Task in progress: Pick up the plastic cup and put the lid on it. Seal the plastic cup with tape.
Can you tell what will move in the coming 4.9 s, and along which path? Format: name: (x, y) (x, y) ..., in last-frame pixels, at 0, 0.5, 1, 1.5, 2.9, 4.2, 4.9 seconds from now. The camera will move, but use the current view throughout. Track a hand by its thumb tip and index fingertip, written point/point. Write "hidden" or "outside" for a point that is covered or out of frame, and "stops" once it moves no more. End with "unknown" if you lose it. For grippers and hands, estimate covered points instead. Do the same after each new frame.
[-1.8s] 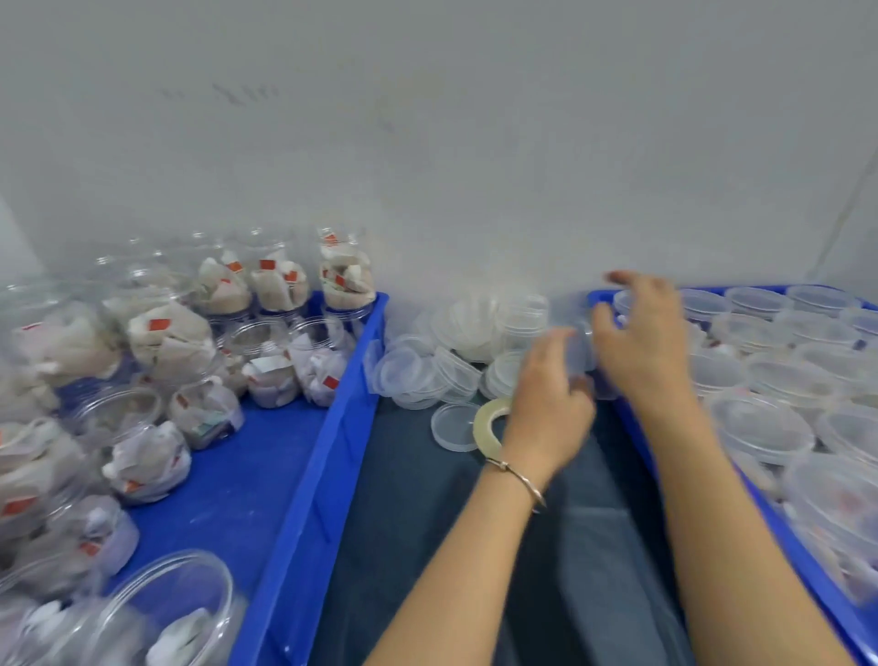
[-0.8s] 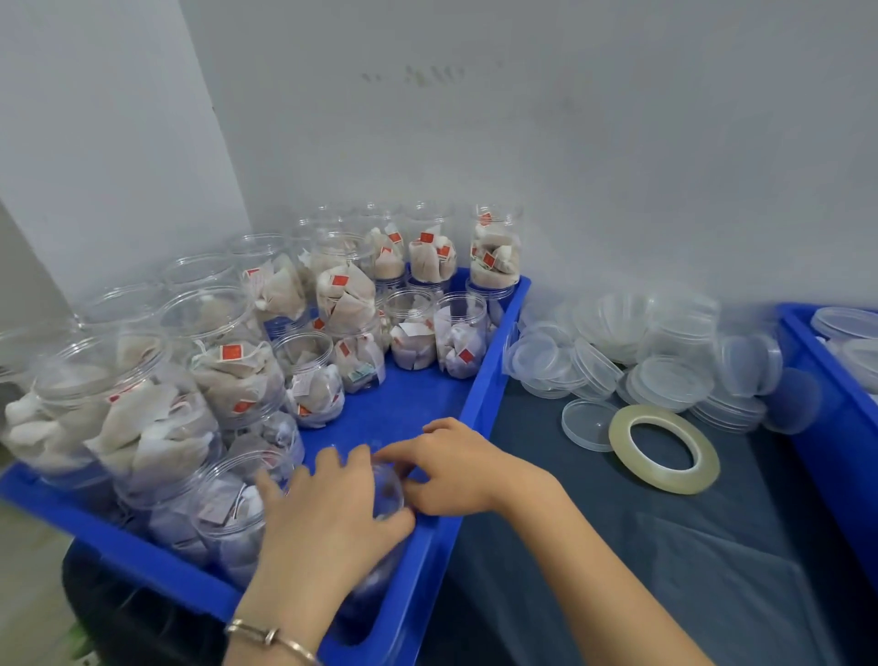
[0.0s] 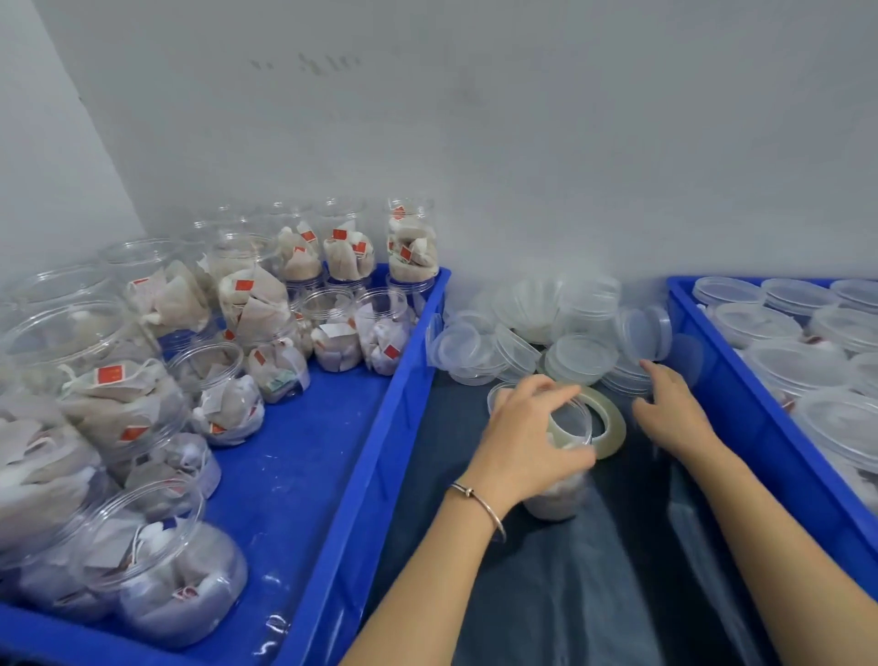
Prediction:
clear plastic cup of tea bags: (557, 467) (562, 462) (556, 461) (552, 453) (544, 457) (548, 446) (548, 446)
round translucent plastic lid: (628, 376) (628, 376) (628, 395) (546, 395) (536, 406) (550, 406) (550, 406)
roll of yellowish tape: (587, 422) (587, 422) (587, 422) (587, 422) (587, 422) (631, 367) (613, 364)
left hand: (590, 450)/(581, 386) (608, 458)/(533, 371) (586, 461)/(532, 374) (584, 457)/(535, 399) (557, 462)/(550, 392) (516, 335)/(513, 312) (564, 309)/(565, 308)
right hand: (638, 406)/(640, 361) (621, 412)/(633, 385) (613, 399)/(633, 377) (520, 394)/(533, 354) (510, 432)/(489, 383) (630, 332)/(633, 368) (601, 381)/(611, 383)

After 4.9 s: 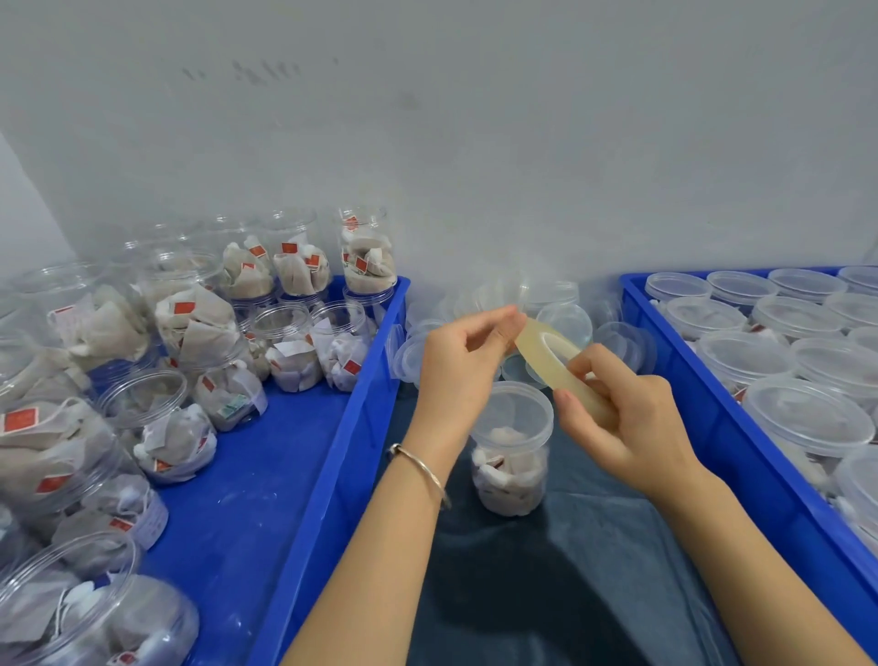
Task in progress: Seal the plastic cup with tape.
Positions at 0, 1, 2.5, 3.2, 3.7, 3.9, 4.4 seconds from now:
clear plastic cup of tea bags: (510, 456) (510, 456) (510, 456) (510, 452) (516, 453) (513, 449) (467, 460)
round translucent plastic lid: (510, 415) (510, 415) (510, 415) (509, 412) (514, 413) (510, 407) (465, 422)
roll of yellowish tape: (565, 371) (591, 375) (642, 416) (620, 405) (621, 403) (606, 406) (592, 395)
left hand: (517, 315)/(520, 314) (532, 336)/(535, 329) (473, 466)/(464, 476) (481, 435)/(469, 421) (528, 489)/(506, 412) (560, 459)/(496, 400) (488, 486)/(449, 407)
right hand: (556, 388)/(568, 387) (587, 396)/(595, 396) (595, 451)/(640, 467) (582, 428)/(618, 441) (582, 422)/(615, 433) (568, 423)/(605, 441) (601, 432)/(609, 430)

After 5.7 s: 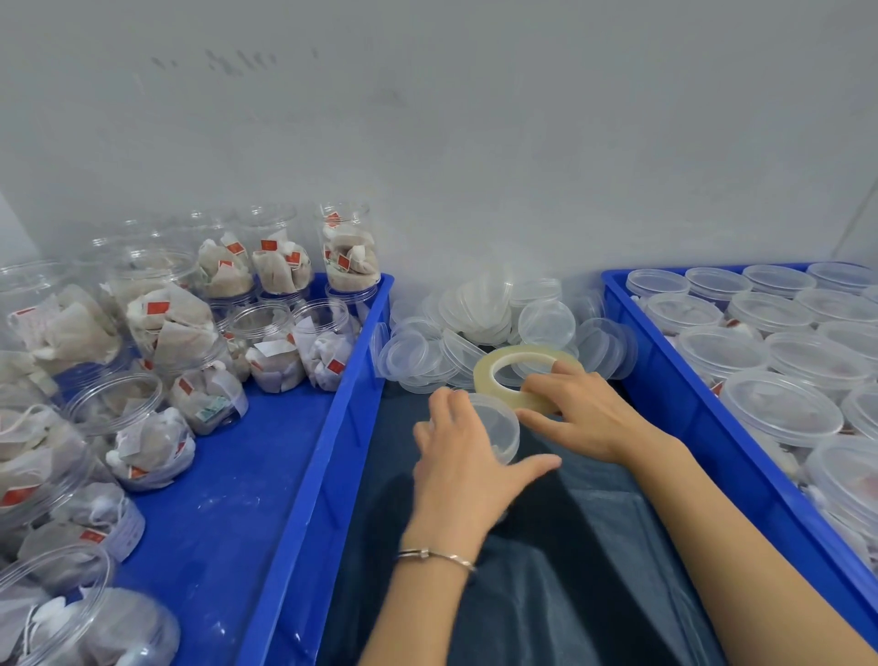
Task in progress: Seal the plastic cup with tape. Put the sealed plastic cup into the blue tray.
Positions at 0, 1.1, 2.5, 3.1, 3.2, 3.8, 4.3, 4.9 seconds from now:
clear plastic cup of tea bags: (483, 460) (473, 457) (473, 421) (454, 431) (474, 430) (807, 415) outside outside
round translucent plastic lid: (481, 426) (466, 413) (462, 373) (447, 396) (475, 397) (820, 370) outside outside
roll of yellowish tape: (528, 380) (523, 382) (565, 399) (532, 418) stops
left hand: (555, 463)/(474, 395) (520, 410)/(494, 394) (482, 364)/(477, 356) (485, 414)/(460, 364) (499, 416)/(466, 360) (852, 430)/(806, 337) unknown
right hand: (515, 410)/(534, 410) (509, 405)/(537, 410) (537, 416)/(579, 449) (474, 474)/(479, 369) (466, 481)/(480, 351) (747, 434)/(857, 300) outside (863, 544)/outside

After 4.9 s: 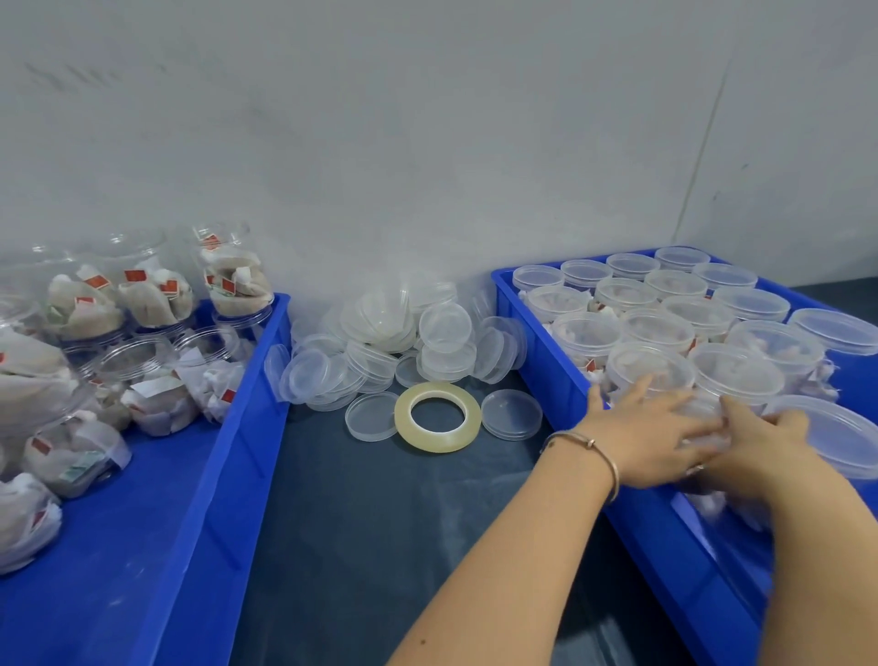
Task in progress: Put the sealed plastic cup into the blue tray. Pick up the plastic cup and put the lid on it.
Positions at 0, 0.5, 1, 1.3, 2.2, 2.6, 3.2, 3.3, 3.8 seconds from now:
clear plastic cup of tea bags: (16, 514) (16, 514) (16, 514) (16, 514) (40, 506) (205, 355) (356, 467) (404, 475) (424, 470)
round translucent plastic lid: hidden hidden hidden hidden hidden hidden (410, 374) (424, 369) (405, 433)
left hand: (696, 443)/(704, 413) (517, 364)/(518, 347) (251, 396)/(264, 387) (166, 440)/(163, 413) (48, 453)/(6, 467) (231, 321)/(182, 354) (386, 455)/(348, 468) (420, 475)/(384, 482) (458, 476)/(372, 398)
right hand: (694, 479)/(722, 400) (558, 380)/(584, 326) (272, 426)/(244, 388) (181, 470)/(165, 458) (91, 503)/(83, 439) (280, 388)/(261, 331) (417, 371)/(417, 379) (439, 352)/(432, 356) (384, 420)/(373, 400)

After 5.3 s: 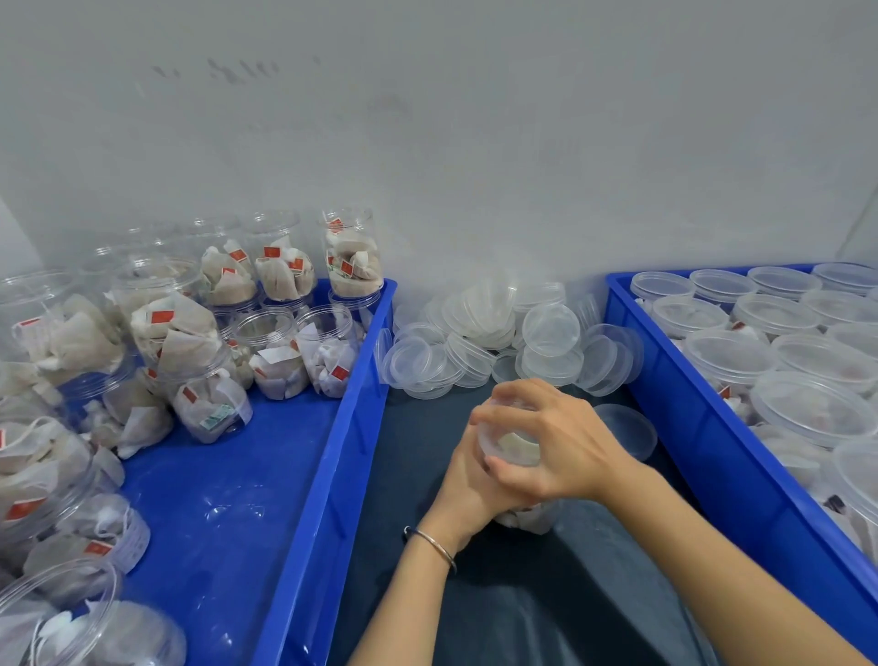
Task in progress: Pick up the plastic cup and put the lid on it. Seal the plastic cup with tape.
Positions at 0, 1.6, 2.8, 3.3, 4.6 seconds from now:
roll of yellowish tape: hidden hidden (551, 355) (559, 369) (572, 361)
left hand: (554, 475)/(534, 416) (527, 442)/(538, 420) (536, 337)/(519, 309) (529, 367)/(527, 340) (539, 357)/(551, 357)
right hand: (486, 462)/(475, 423) (474, 454)/(476, 420) (549, 365)/(554, 368) (545, 371)/(560, 367) (558, 372)/(571, 369)

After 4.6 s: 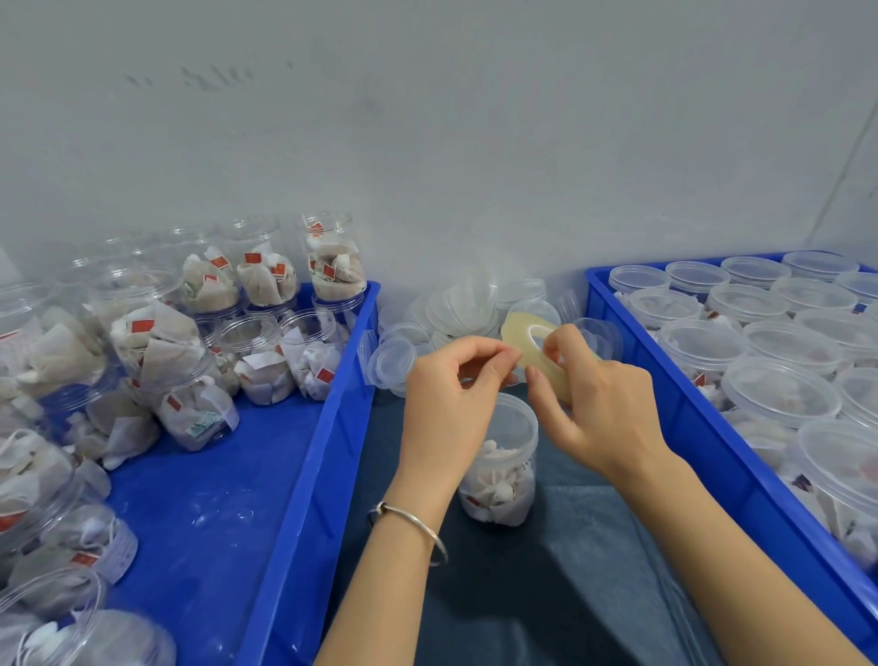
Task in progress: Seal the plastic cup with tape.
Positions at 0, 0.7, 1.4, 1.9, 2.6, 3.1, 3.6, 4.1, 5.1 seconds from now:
roll of yellowish tape: (540, 354) (543, 363) (637, 427) (607, 422) (587, 419) (588, 416) (584, 420) (559, 380) (517, 386)
clear plastic cup of tea bags: (498, 467) (498, 467) (498, 467) (498, 467) (492, 461) (495, 448) (463, 449) (471, 471) (476, 468)
round translucent plastic lid: (499, 427) (499, 427) (499, 427) (499, 427) (490, 424) (493, 412) (460, 405) (469, 432) (468, 422)
left hand: (511, 352)/(522, 351) (517, 356)/(521, 360) (440, 480)/(449, 488) (441, 461)/(444, 471) (431, 414)/(431, 409) (562, 470)/(451, 407) (496, 456)/(447, 403) (499, 507)/(460, 427) (533, 453)/(471, 396)
right hand: (530, 366)/(544, 362) (547, 379)/(546, 365) (604, 465)/(574, 414) (580, 444)/(552, 401) (561, 433)/(534, 406) (556, 432)/(534, 406) (585, 432)/(590, 441) (540, 401)/(552, 398) (502, 417)/(518, 409)

